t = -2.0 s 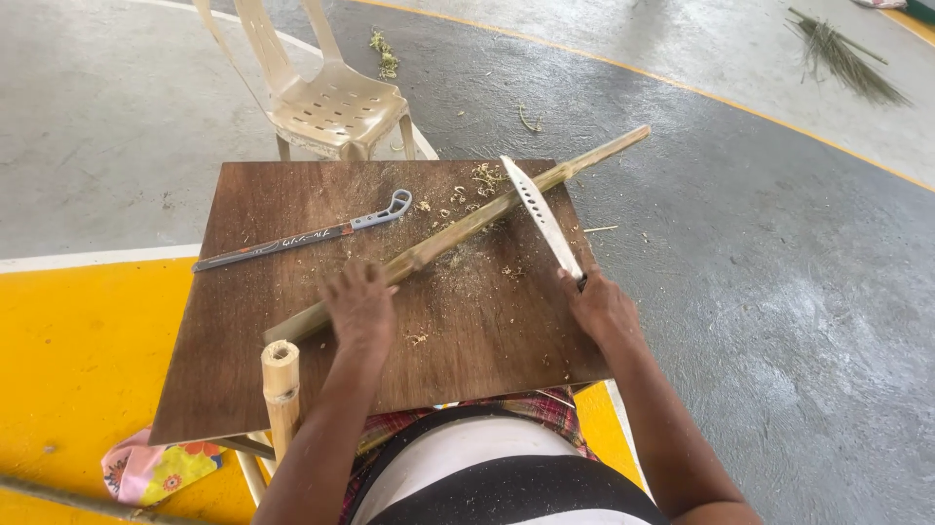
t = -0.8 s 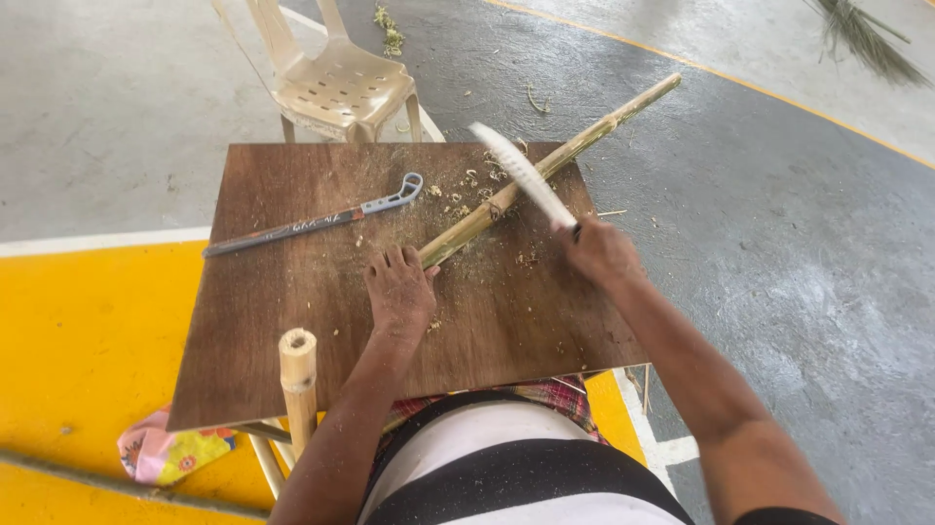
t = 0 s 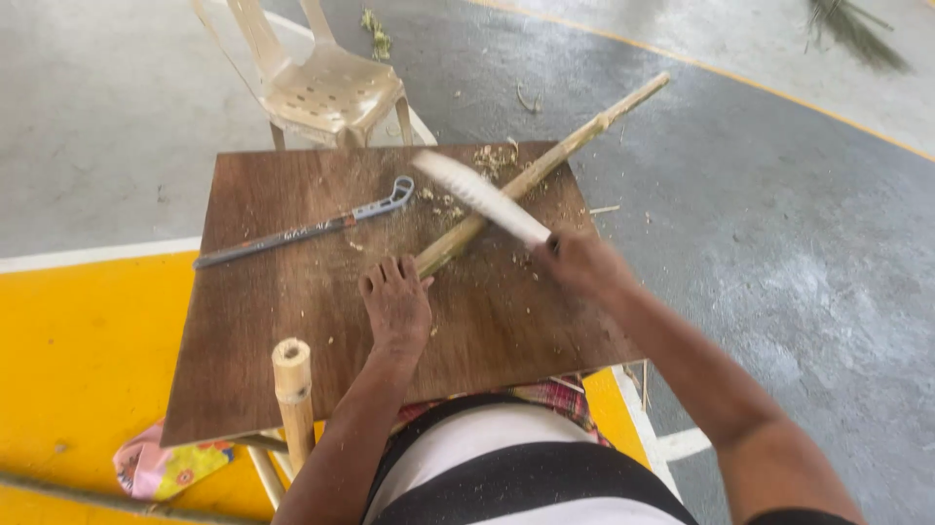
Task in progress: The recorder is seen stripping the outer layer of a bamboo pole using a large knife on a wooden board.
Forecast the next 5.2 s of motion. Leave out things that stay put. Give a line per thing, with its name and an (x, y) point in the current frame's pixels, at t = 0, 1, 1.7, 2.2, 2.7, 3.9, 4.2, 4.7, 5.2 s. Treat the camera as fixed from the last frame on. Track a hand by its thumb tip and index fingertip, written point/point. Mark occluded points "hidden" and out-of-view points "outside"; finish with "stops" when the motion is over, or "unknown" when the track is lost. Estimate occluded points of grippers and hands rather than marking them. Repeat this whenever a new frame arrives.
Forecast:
long green bamboo pole: (501, 201) (502, 203) (503, 205) (507, 205) (500, 175) (514, 188) (513, 197) (505, 238) (510, 234)
large knife with perforated blade: (494, 206) (509, 175) (499, 183) (527, 197) (485, 379) (537, 315) (677, 241) (557, 214) (614, 163)
left hand: (429, 277)/(404, 261) (429, 279)/(418, 254) (430, 281)/(415, 255) (427, 276)/(411, 245) (433, 214)/(409, 175) (425, 233)/(400, 205) (420, 257)/(397, 229) (416, 327)/(406, 300) (428, 307)/(409, 287)
right hand: (536, 247)/(549, 244) (534, 232)/(548, 237) (530, 236)/(547, 247) (571, 255)/(582, 264) (566, 394)/(570, 391) (593, 365)/(613, 373) (690, 283)/(698, 307) (607, 264)/(630, 285) (628, 188)/(639, 226)

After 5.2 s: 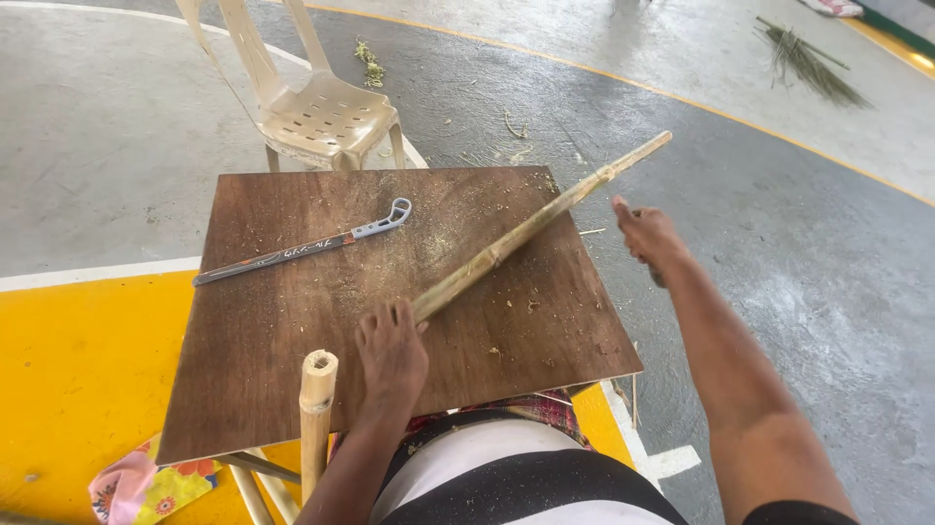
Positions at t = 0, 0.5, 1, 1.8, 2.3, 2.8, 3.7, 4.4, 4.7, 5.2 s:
long green bamboo pole: (501, 249) (516, 207) (503, 214) stops
large knife with perforated blade: (599, 181) (449, 245) (498, 182) (481, 205) (523, 189) (520, 193) (495, 208) (480, 213) (455, 240) (444, 247)
left hand: (423, 322)/(404, 302) (448, 281)/(426, 269) (447, 282)/(424, 274) (430, 291)/(419, 266) (427, 288)/(413, 265) (434, 281)/(410, 270) (426, 277)/(406, 271) (438, 283)/(409, 271) (438, 288)/(411, 270) (445, 293)/(414, 274)
right hand: (613, 204)/(625, 241) (508, 271)/(527, 270) (520, 233)/(534, 239) (513, 255)/(529, 261) (538, 237)/(552, 241) (537, 248)/(550, 254) (528, 249)/(545, 257) (520, 262)/(537, 267) (505, 281)/(522, 274) (507, 288)/(529, 295)

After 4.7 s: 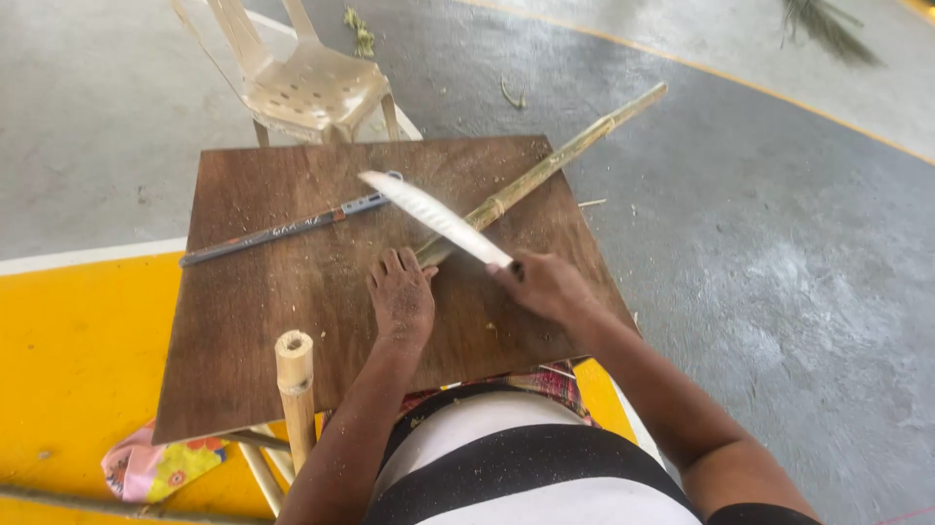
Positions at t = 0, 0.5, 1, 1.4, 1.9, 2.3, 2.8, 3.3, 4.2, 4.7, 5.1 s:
large knife with perforated blade: (446, 223) (435, 230) (435, 240) (432, 237) (431, 224) (416, 232) (425, 221) (516, 184) (494, 178) (490, 180) (461, 201)
right hand: (498, 265)/(515, 256) (500, 271)/(523, 278) (493, 272)/(511, 270) (494, 270)/(517, 278) (486, 262)/(509, 261) (485, 269)/(501, 272) (485, 259)/(505, 255) (529, 248)/(568, 224) (530, 231)/(548, 242) (530, 232)/(548, 245) (516, 250)/(534, 252)

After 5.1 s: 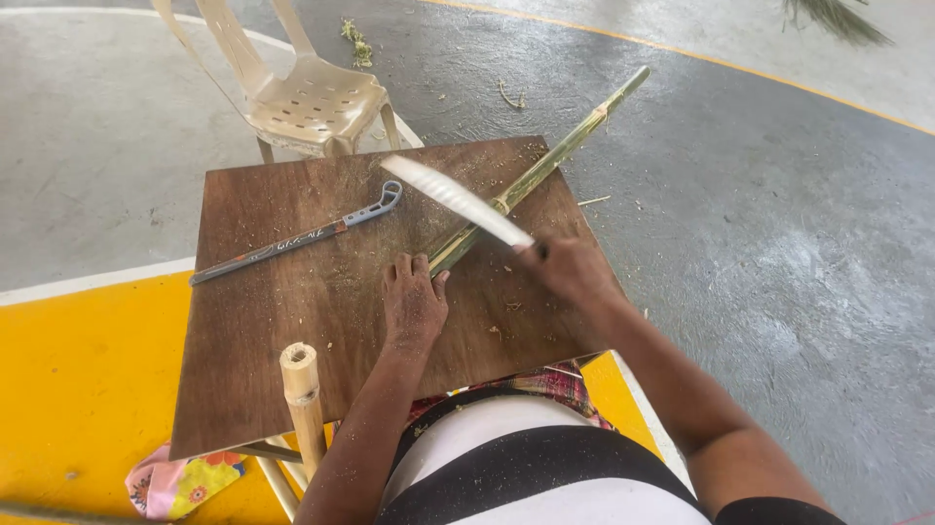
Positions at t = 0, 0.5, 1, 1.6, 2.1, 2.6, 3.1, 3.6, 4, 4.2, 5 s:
large knife with perforated blade: (466, 204) (443, 230) (457, 209) (536, 170) (524, 173) (525, 177) (516, 179) (488, 195) (537, 171) (428, 247) (424, 231)
right hand: (523, 250)/(541, 253) (507, 267)/(529, 262) (515, 255)/(538, 251) (553, 224)/(570, 231) (544, 231)/(563, 238) (545, 235)/(565, 243) (542, 234)/(560, 243) (528, 243)/(548, 243) (555, 226)/(574, 233) (502, 281)/(518, 272) (494, 266)/(514, 269)

